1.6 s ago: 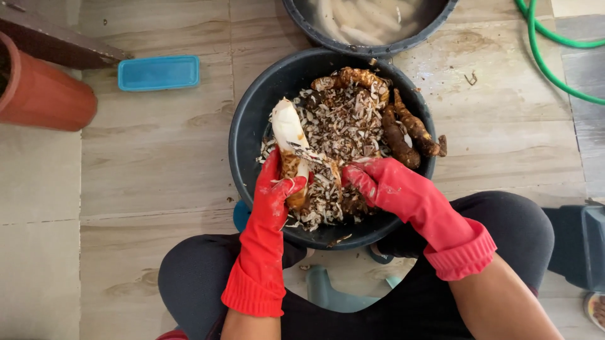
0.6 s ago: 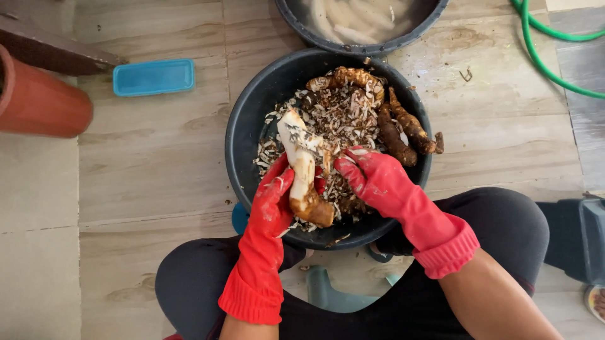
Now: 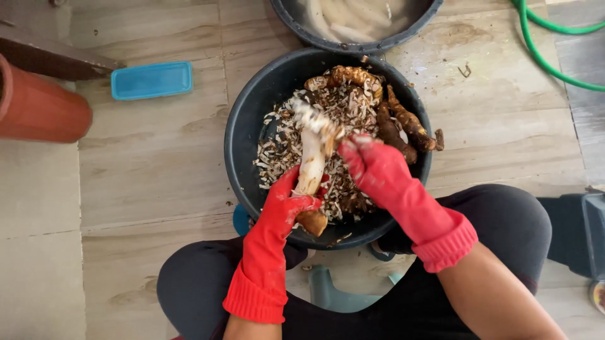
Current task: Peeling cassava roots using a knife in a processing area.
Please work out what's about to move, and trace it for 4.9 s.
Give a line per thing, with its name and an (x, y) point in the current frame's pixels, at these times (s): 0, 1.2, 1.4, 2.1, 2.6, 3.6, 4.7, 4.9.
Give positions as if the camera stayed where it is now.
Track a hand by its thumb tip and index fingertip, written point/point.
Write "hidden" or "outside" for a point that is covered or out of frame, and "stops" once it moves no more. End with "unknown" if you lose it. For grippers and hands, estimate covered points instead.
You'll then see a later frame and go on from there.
partly peeled white cassava root: (311, 170) (302, 170) (305, 171) (303, 164) (307, 172) (306, 178) (288, 167) (288, 172)
yellow-handled knife: (331, 130) (315, 144) (321, 136) (332, 133) (305, 160) (344, 112) (317, 145) (297, 173)
left hand: (324, 205)/(321, 172) (314, 183)/(301, 155) (320, 190)/(303, 153) (315, 183)/(295, 145) (310, 184)/(297, 156) (315, 199)/(307, 158) (264, 162)/(295, 160) (267, 161)/(296, 164)
right hand: (343, 151)/(349, 146) (333, 162)/(337, 155) (329, 165)/(334, 162) (340, 156)/(348, 152) (327, 172)/(328, 163) (358, 134)/(359, 137) (329, 162)/(329, 159) (320, 182)/(320, 174)

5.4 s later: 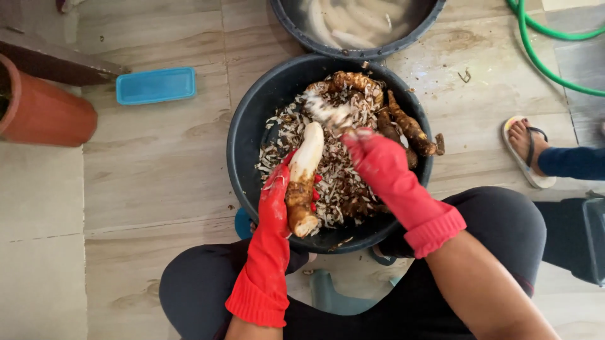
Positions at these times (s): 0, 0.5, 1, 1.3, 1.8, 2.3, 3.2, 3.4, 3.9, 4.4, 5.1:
partly peeled white cassava root: (302, 178) (297, 167) (280, 157) (285, 159) (294, 164) (289, 166) (300, 172) (300, 168) (299, 167) (297, 167) (301, 157)
yellow-handled knife: (337, 117) (321, 136) (317, 138) (301, 164) (307, 152) (314, 139) (317, 142) (296, 192) (303, 164) (313, 156) (325, 151)
left hand: (285, 164)/(302, 157) (297, 176)/(294, 156) (280, 172)/(273, 154) (255, 163)/(281, 161) (260, 161)/(301, 167) (269, 166)/(273, 151) (279, 167)/(293, 160) (323, 182)/(326, 186) (276, 162)/(300, 170) (273, 162)/(293, 163) (302, 174)/(294, 151)
right hand: (347, 145)/(354, 138) (332, 155)/(337, 147) (329, 155)/(329, 162) (314, 175)/(317, 179) (325, 169)/(330, 163) (354, 145)/(347, 143) (332, 157)/(333, 171) (332, 172)/(329, 174) (322, 186)/(328, 188) (324, 177)/(330, 176) (334, 158)/(336, 182)

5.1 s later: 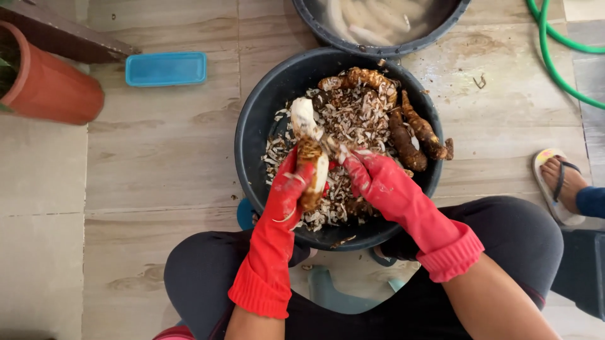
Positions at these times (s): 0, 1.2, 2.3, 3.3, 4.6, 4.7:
partly peeled white cassava root: (310, 154) (299, 137) (304, 139) (312, 144) (316, 147) (314, 150)
yellow-handled knife: (336, 149) (332, 169) (329, 184) (329, 150) (357, 124) (347, 132)
left hand: (310, 171)/(302, 147) (317, 191)/(293, 137) (315, 194)/(299, 152) (325, 186)/(314, 164) (331, 192)/(312, 162) (328, 192)/(308, 159)
right hand: (345, 157)/(344, 182) (339, 182)/(347, 176) (345, 198)/(343, 179) (343, 175)/(355, 165) (363, 142)/(368, 144) (356, 151)/(364, 150)

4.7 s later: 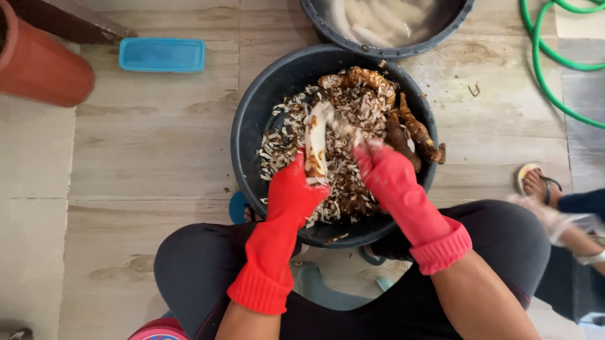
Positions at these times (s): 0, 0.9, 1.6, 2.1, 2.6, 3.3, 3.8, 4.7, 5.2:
partly peeled white cassava root: (316, 145) (330, 149) (312, 140) (313, 141) (313, 140) (318, 141) (320, 144) (318, 137) (324, 143)
yellow-handled knife: (348, 130) (355, 124) (341, 146) (337, 151) (351, 145) (338, 147) (342, 141) (329, 155) (342, 135)
left hand: (328, 188)/(308, 155) (323, 198)/(313, 155) (314, 187)/(297, 146) (314, 187)/(299, 147) (316, 187)/(300, 146) (320, 189)/(304, 146) (330, 186)/(312, 149) (330, 187)/(318, 148) (326, 195)/(314, 147)
right hand: (356, 149)/(363, 149) (361, 147)/(369, 147) (351, 162)/(361, 157) (345, 168)/(358, 163) (349, 163)/(356, 161) (344, 158)/(355, 154) (346, 159)/(352, 148) (344, 163)/(347, 160) (340, 164)/(344, 157)

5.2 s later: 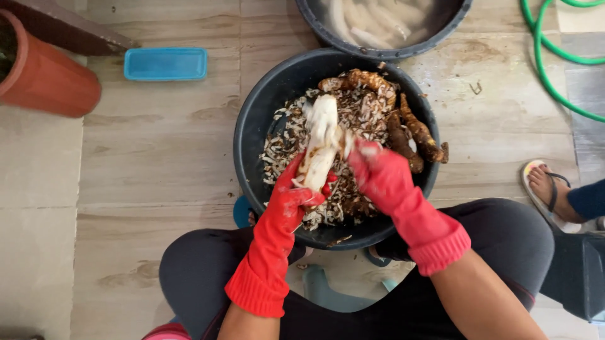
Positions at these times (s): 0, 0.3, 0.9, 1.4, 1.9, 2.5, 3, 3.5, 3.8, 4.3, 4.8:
partly peeled white cassava root: (322, 146) (318, 140) (317, 157) (323, 159) (328, 179) (303, 171) (307, 179) (324, 171) (327, 187) (316, 194) (315, 186)
yellow-handled knife: (340, 138) (321, 156) (350, 127) (327, 157) (370, 122) (330, 168) (339, 131) (334, 145) (351, 132) (327, 145) (354, 122)
left hand: (326, 198)/(313, 151) (324, 194)/(308, 147) (304, 181)/(319, 163) (293, 172)/(316, 176) (306, 167)/(323, 155) (317, 175)/(294, 146) (316, 167)/(304, 154) (334, 183)/(310, 145) (342, 185)/(321, 153) (331, 183)/(314, 157) (332, 196)/(316, 155)
right hand: (339, 167)/(343, 160) (344, 160)/(346, 156) (337, 170)/(343, 166) (337, 175)/(344, 169) (369, 138)/(363, 143) (334, 178)/(325, 181) (341, 158)/(335, 157) (320, 174)/(337, 151) (333, 155)/(338, 153) (341, 171)/(340, 159) (358, 145)/(366, 143)

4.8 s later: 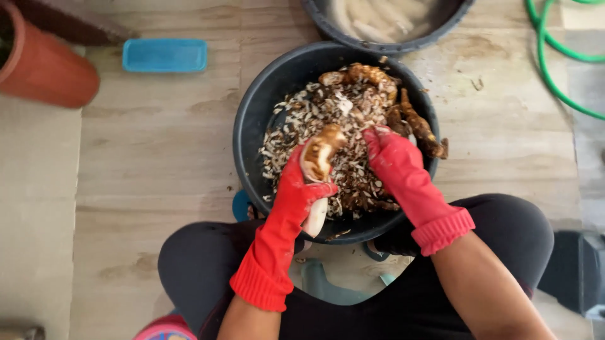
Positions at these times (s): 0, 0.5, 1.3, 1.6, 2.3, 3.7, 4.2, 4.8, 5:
partly peeled white cassava root: (318, 179) (316, 173) (312, 171) (311, 169) (321, 175) (317, 177) (314, 174) (320, 184) (344, 186)
yellow-handled knife: (357, 116) (350, 119) (321, 158) (338, 135) (336, 128) (318, 152) (349, 114) (326, 126) (354, 124)
left hand: (334, 190)/(319, 148) (332, 185)/(315, 150) (322, 180)/(309, 168) (331, 176)/(311, 152) (331, 182)/(318, 155) (328, 183)/(311, 145) (326, 178)/(305, 141) (336, 174)/(326, 153) (362, 176)/(356, 159)
right hand: (361, 139)/(369, 137) (342, 159)/(341, 159) (333, 167)/(334, 159) (343, 162)/(351, 145) (347, 151)/(347, 155) (334, 167)/(334, 163) (340, 154)/(342, 161) (333, 147)/(335, 138) (340, 152)/(353, 142)

